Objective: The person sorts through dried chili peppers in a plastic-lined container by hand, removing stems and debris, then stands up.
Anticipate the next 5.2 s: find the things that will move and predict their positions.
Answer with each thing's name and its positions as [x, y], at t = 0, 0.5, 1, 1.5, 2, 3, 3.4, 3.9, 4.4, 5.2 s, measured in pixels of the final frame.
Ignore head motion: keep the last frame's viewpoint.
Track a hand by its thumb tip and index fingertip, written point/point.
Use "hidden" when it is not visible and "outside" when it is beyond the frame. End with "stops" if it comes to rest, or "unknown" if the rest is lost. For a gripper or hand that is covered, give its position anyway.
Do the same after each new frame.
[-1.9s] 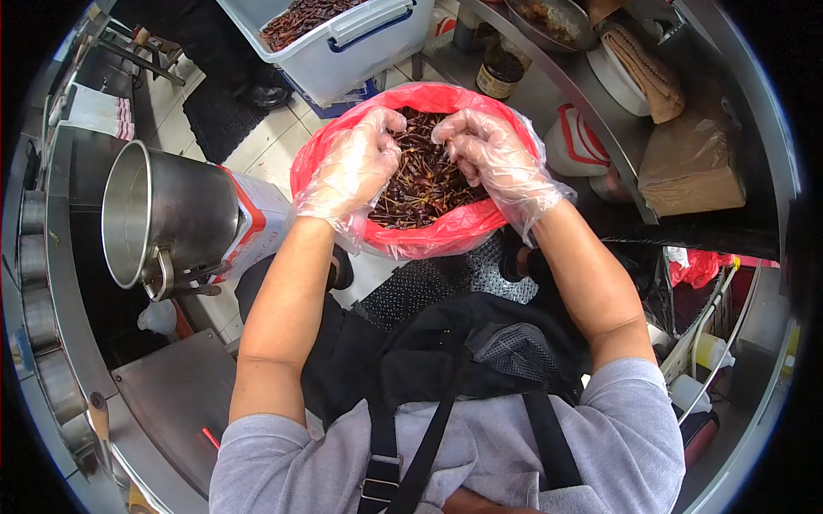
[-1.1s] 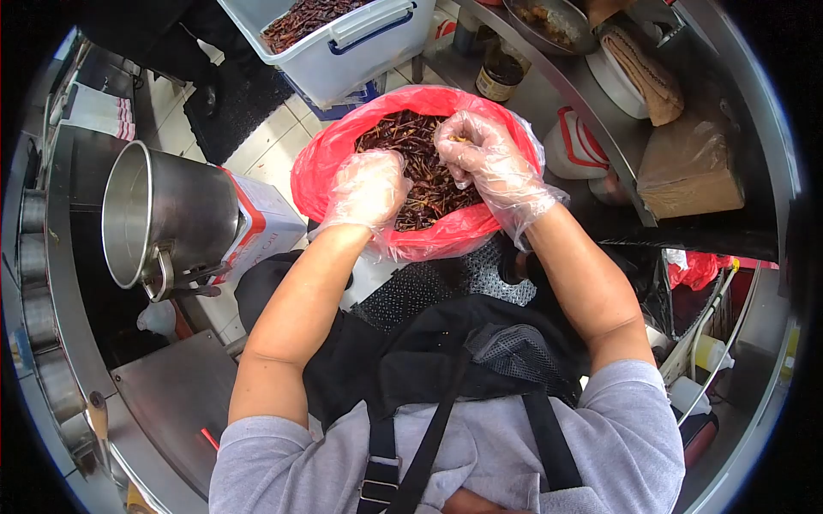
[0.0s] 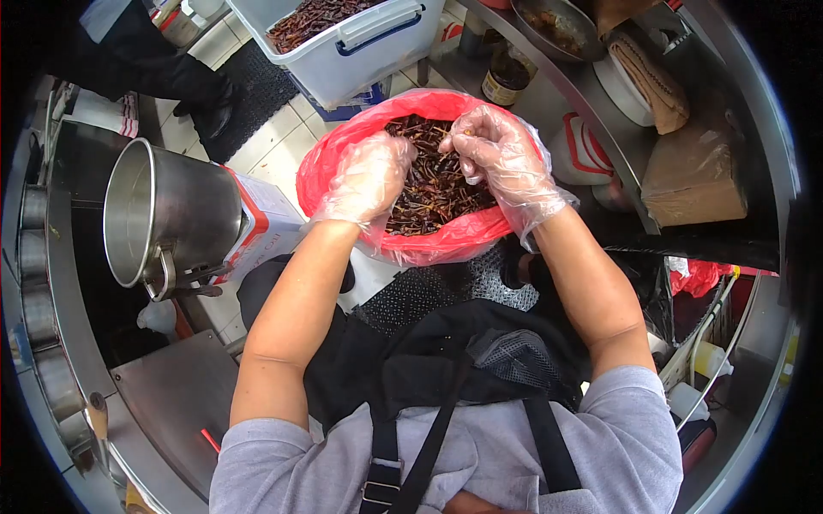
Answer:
left hand: [404, 160]/[406, 151] [402, 178]/[411, 171] [398, 184]/[405, 178] [407, 131]/[406, 140] [431, 153]/[439, 149] [422, 138]/[429, 143] [390, 121]/[396, 119] [168, 234]/[185, 215] [125, 290]/[135, 274] [396, 151]/[402, 128]
right hand: [455, 134]/[461, 132] [458, 135]/[463, 133] [456, 136]/[461, 135] [453, 137]/[459, 135] [453, 137]/[457, 134] [527, 201]/[531, 195] [709, 322]/[712, 311] [711, 313]/[709, 314] [680, 286]/[678, 271] [437, 139]/[428, 127]

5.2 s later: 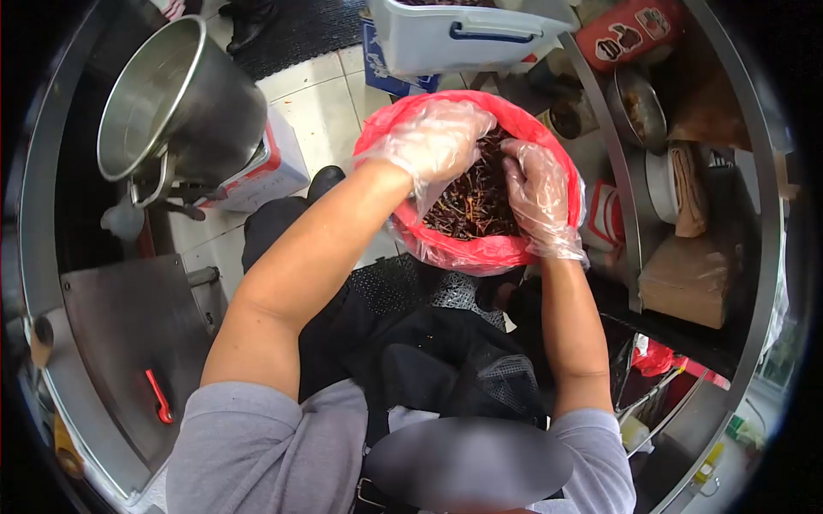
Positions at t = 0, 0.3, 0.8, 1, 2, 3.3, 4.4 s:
left hand: [467, 152]/[479, 133] [467, 144]/[475, 134] [514, 159]/[516, 151] [527, 141]/[530, 118] [496, 110]/[503, 106] [504, 135]/[492, 142] [529, 173]/[528, 166]
right hand: [510, 160]/[508, 145] [502, 170]/[500, 139] [490, 172]/[490, 146] [504, 160]/[500, 155] [507, 171]/[510, 176] [532, 168]/[525, 162] [509, 180]/[517, 112]

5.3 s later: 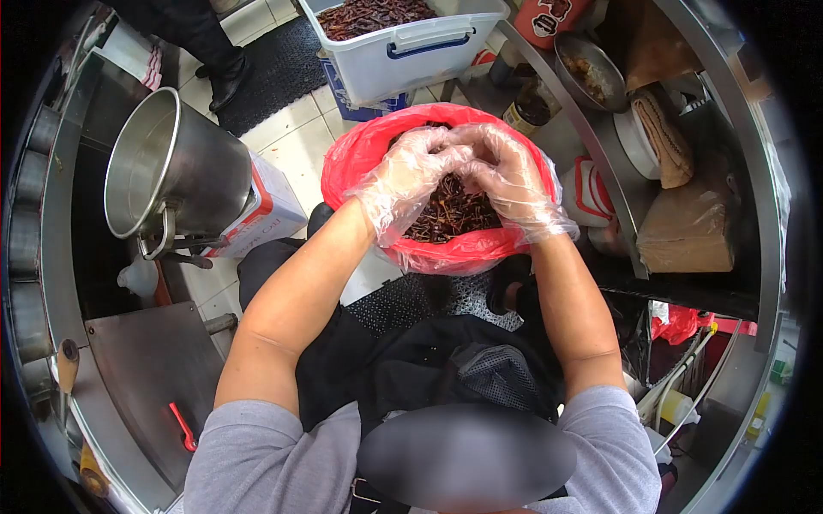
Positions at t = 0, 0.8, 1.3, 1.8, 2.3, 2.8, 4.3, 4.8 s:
left hand: [469, 149]/[473, 151] [452, 146]/[448, 156] [454, 159]/[450, 166] [427, 113]/[425, 124] [424, 114]/[426, 126] [444, 124]/[446, 120] [450, 135]/[453, 132] [443, 133]/[441, 140]
right hand: [460, 165]/[449, 143] [466, 148]/[471, 146] [464, 161]/[463, 162] [444, 163]/[455, 167] [464, 160]/[468, 157] [455, 140]/[454, 145] [441, 155]/[440, 152] [457, 140]/[462, 148]

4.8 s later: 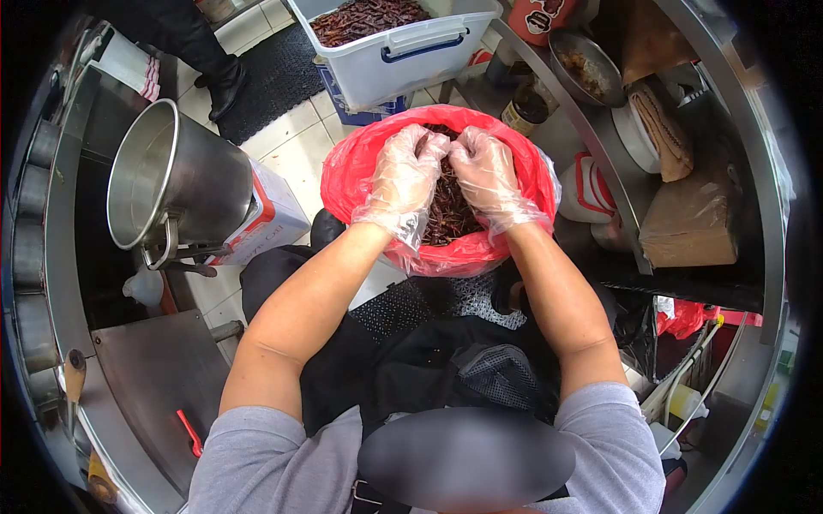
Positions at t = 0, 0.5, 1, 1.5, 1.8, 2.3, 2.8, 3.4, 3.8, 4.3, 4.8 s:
handful of dried red chili peppers: hidden [397, 124] [402, 123] [393, 121] [398, 123] [421, 147] [424, 151] [413, 130] [383, 120] [408, 129] [428, 160]
left hand: [439, 136]/[438, 142] [422, 109]/[434, 119] [427, 111]/[434, 136] [412, 107]/[410, 146] [418, 110]/[420, 150] [448, 145]/[448, 149] [454, 152]/[445, 154] [439, 127]/[438, 130] [411, 112]/[411, 116] [432, 124]/[430, 133] [455, 156]/[445, 147]
right hand: [453, 142]/[460, 150] [428, 184]/[428, 179] [465, 179]/[456, 145] [465, 171]/[455, 137] [462, 171]/[454, 145] [461, 147]/[455, 129] [450, 142]/[457, 147] [446, 161]/[427, 132] [435, 164]/[422, 151] [441, 163]/[440, 166] [446, 158]/[444, 167]

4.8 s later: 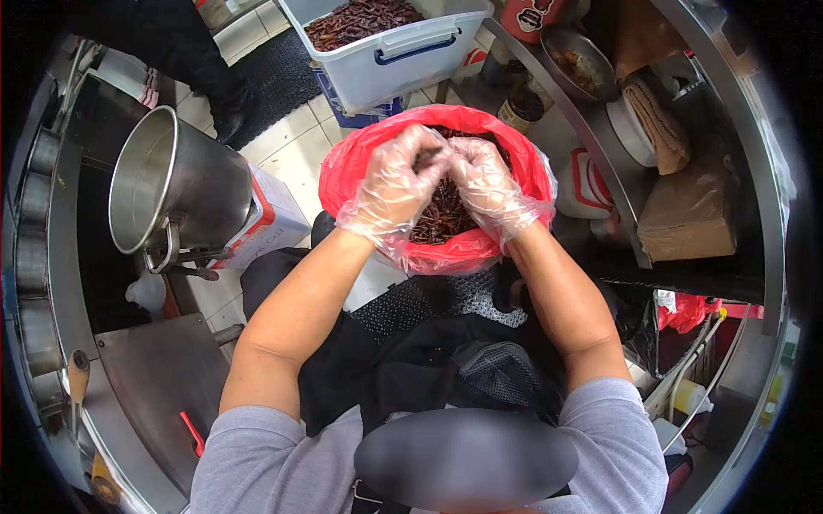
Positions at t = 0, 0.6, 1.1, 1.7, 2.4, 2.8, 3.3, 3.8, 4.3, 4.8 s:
handful of dried red chili peppers: [422, 159] [387, 128] [384, 138] [384, 126] [378, 121] [378, 120] [383, 125] [411, 135] [413, 138] [420, 149]
left hand: [448, 154]/[438, 146] [384, 102]/[387, 116] [386, 113]/[391, 117] [400, 112]/[401, 120] [400, 107]/[401, 110] [404, 110]/[403, 113] [415, 116]/[410, 123] [437, 132]/[437, 133] [443, 137]/[448, 132] [440, 147]/[435, 148]
right hand: [440, 157]/[438, 166] [417, 191]/[429, 188] [450, 214]/[445, 193] [452, 208]/[449, 198] [466, 185]/[461, 186] [468, 212]/[462, 210] [471, 154]/[468, 151] [478, 134]/[478, 129] [457, 144]/[458, 143] [449, 156]/[449, 159]

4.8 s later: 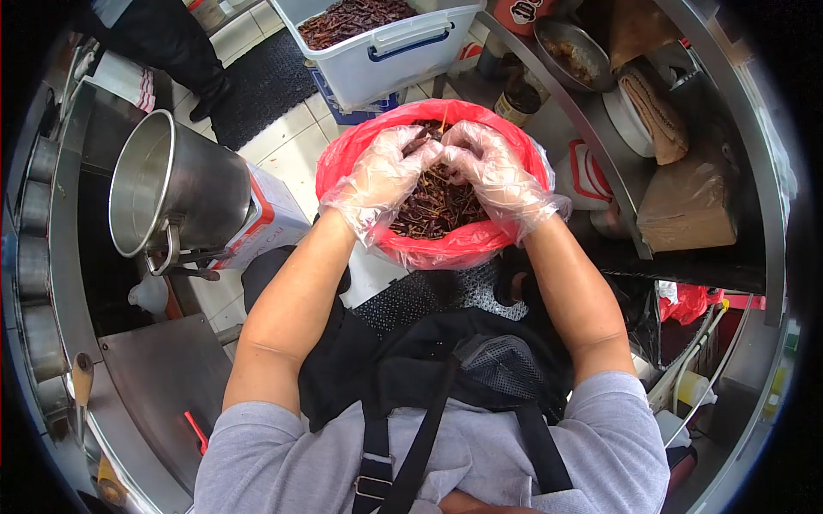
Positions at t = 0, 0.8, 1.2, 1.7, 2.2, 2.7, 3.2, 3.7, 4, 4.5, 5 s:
handful of dried red chili peppers: [415, 144] [425, 161] [428, 163] [373, 114] [392, 128] [406, 134] [415, 141] [412, 139] [413, 141] [416, 147] [350, 78]
left hand: [435, 141]/[431, 142] [440, 172]/[439, 170] [445, 174]/[446, 178] [405, 117]/[412, 119] [415, 124]/[419, 137] [437, 132]/[434, 140] [440, 143]/[437, 140] [439, 143]/[445, 138] [438, 142]/[435, 140] [438, 151]/[440, 147] [392, 64]/[390, 76]
right hand: [443, 150]/[444, 152] [445, 155]/[450, 157] [449, 158]/[452, 156] [449, 183]/[444, 177] [437, 163]/[440, 158] [441, 155]/[443, 160] [445, 154]/[451, 158] [444, 151]/[448, 147] [439, 162]/[439, 156] [443, 160]/[442, 157] [449, 154]/[450, 155]

